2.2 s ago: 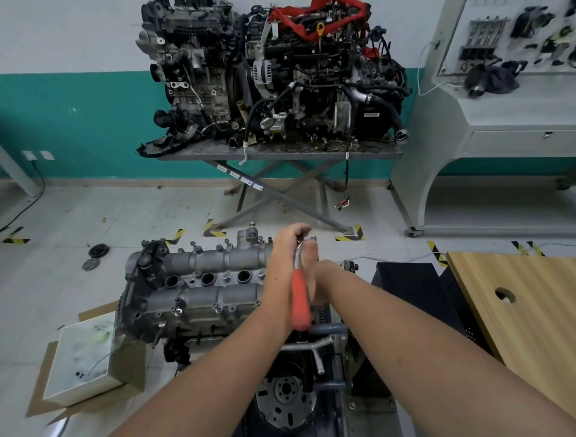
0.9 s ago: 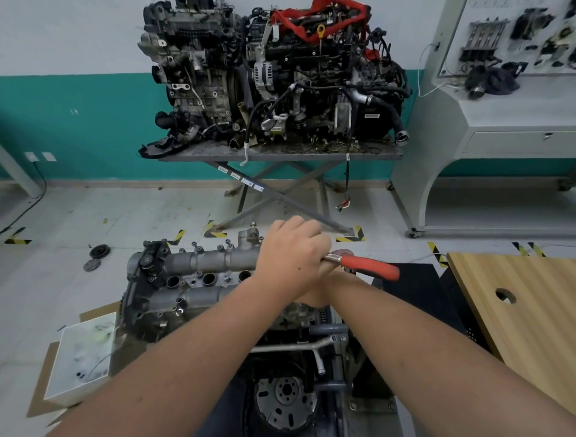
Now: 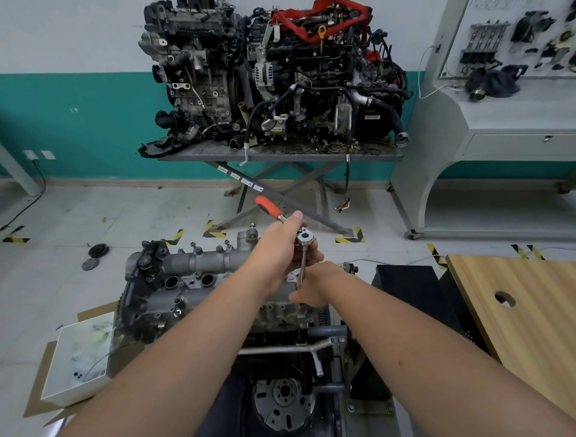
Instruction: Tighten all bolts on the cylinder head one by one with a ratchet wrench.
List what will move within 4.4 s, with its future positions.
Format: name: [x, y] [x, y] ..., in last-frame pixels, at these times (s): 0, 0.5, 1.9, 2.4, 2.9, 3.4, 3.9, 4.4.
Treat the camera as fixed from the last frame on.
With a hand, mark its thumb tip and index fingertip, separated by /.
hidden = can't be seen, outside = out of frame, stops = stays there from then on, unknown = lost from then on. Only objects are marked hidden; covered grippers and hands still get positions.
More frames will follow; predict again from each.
red-handled ratchet wrench with extension: [283, 219] [322, 223] [313, 216] [343, 258] [267, 241] [311, 222] [331, 228] [298, 273]
left hand: [299, 213]/[306, 227] [318, 229]/[306, 244] [313, 226]/[310, 245] [338, 255]/[311, 254] [290, 220]/[318, 227] [321, 223]/[330, 238] [321, 229]/[313, 238] [317, 225]/[324, 225]
right hand: [291, 292]/[307, 293] [295, 293]/[309, 294] [288, 297]/[302, 286] [292, 286]/[289, 266] [304, 286]/[303, 283] [290, 295]/[305, 286] [292, 296]/[307, 292] [305, 282]/[300, 280]

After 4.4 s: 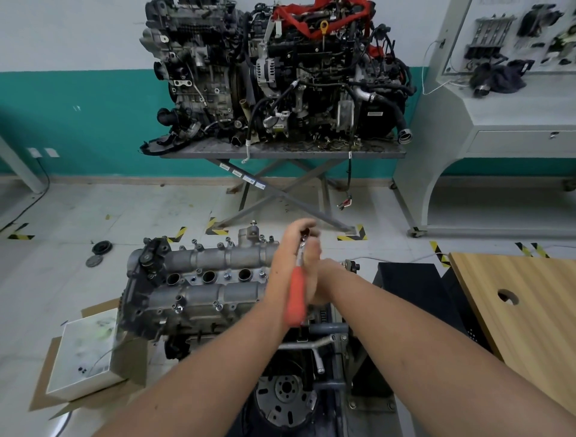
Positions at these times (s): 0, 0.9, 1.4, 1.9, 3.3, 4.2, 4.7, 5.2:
red-handled ratchet wrench with extension: [298, 270] [318, 218] [315, 267] [282, 217] [335, 261] [283, 216] [343, 251] [258, 241]
left hand: [317, 222]/[325, 222] [317, 232]/[319, 242] [338, 241]/[320, 224] [295, 213]/[307, 228] [344, 248]/[308, 251] [300, 217]/[304, 232] [344, 246]/[314, 250] [280, 217]/[306, 223]
right hand: [305, 279]/[301, 277] [294, 290]/[305, 284] [303, 280]/[296, 267] [293, 290]/[307, 288] [297, 282]/[292, 265] [292, 290]/[304, 287] [299, 279]/[300, 274] [300, 283]/[308, 281]

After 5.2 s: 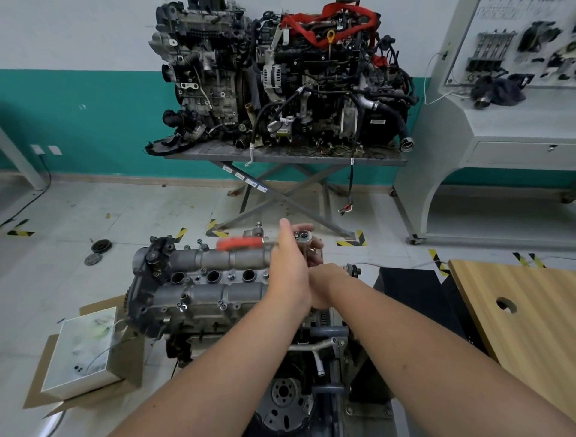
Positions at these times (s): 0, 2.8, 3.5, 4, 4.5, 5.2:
red-handled ratchet wrench with extension: [265, 242] [312, 270] [301, 221] [345, 241] [282, 221] [297, 220]
left hand: [288, 219]/[314, 225] [330, 235]/[332, 230] [319, 225]/[321, 234] [342, 243]/[323, 245] [294, 213]/[316, 228] [307, 220]/[314, 230]
right hand: [304, 284]/[313, 283] [310, 269]/[310, 266] [295, 291]/[307, 288] [298, 289]/[308, 283] [302, 291]/[309, 283] [294, 292]/[309, 291]

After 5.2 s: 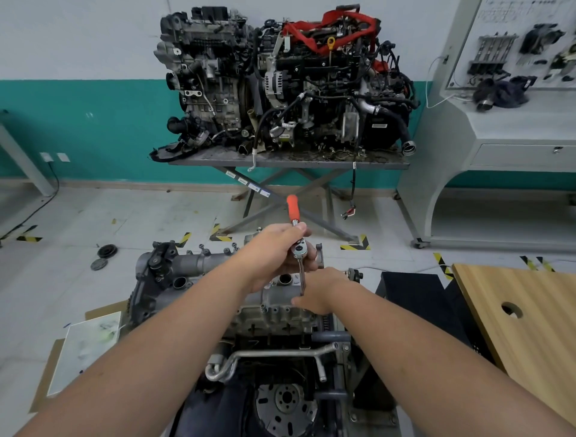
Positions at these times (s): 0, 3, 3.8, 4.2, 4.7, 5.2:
red-handled ratchet wrench with extension: [296, 225] [308, 274] [303, 225] [341, 241] [343, 251] [343, 246]
left hand: [305, 225]/[312, 235] [315, 226]/[320, 234] [312, 229]/[321, 237] [334, 240]/[319, 244] [343, 251]/[318, 262] [344, 255]/[329, 262]
right hand: [294, 297]/[309, 295] [305, 286]/[303, 286] [295, 295]/[307, 290] [297, 294]/[316, 297] [295, 293]/[301, 284] [298, 304]/[304, 304]

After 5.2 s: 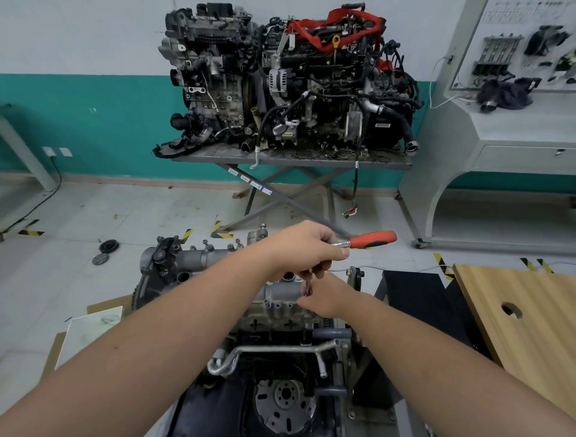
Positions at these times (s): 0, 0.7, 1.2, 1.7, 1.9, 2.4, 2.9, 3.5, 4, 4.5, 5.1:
red-handled ratchet wrench with extension: [347, 243] [348, 238] [344, 238] [314, 186] [283, 204] [253, 214] [259, 213] [288, 220] [284, 271] [236, 229] [301, 232]
left hand: [348, 252]/[333, 258] [345, 248]/[336, 252] [341, 245]/[332, 248] [318, 190]/[315, 195] [282, 209]/[297, 206] [253, 224]/[258, 213] [262, 224]/[262, 213] [277, 231]/[283, 238] [302, 263]/[277, 255] [255, 217]/[266, 232] [298, 235]/[278, 248]
right hand: [301, 300]/[307, 300] [307, 301]/[311, 302] [308, 300]/[311, 301] [290, 274]/[291, 277] [284, 284]/[289, 291] [263, 288]/[274, 297] stops

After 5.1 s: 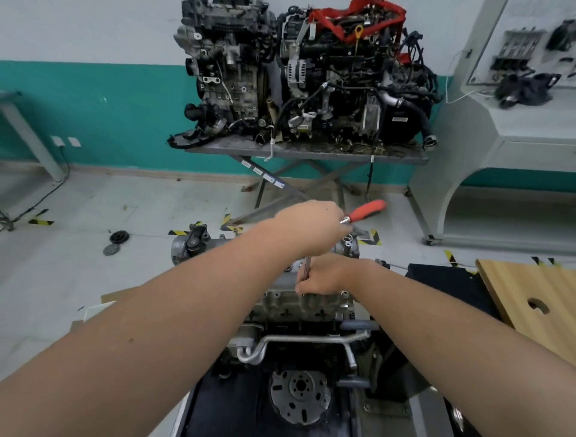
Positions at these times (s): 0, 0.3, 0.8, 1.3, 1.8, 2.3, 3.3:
red-handled ratchet wrench with extension: [347, 220] [350, 243] [330, 239] [315, 248] [293, 205] [355, 235] [274, 223]
left hand: [348, 222]/[328, 234] [355, 238]/[330, 237] [338, 229]/[308, 231] [342, 212]/[332, 221] [310, 209]/[314, 228] [352, 232]/[331, 230] [305, 220]/[311, 233]
right hand: [298, 288]/[303, 295] [297, 281]/[309, 294] [294, 274]/[302, 269] [301, 273]/[301, 278] [295, 283]/[304, 275] [304, 275]/[318, 281] [296, 277]/[302, 279]

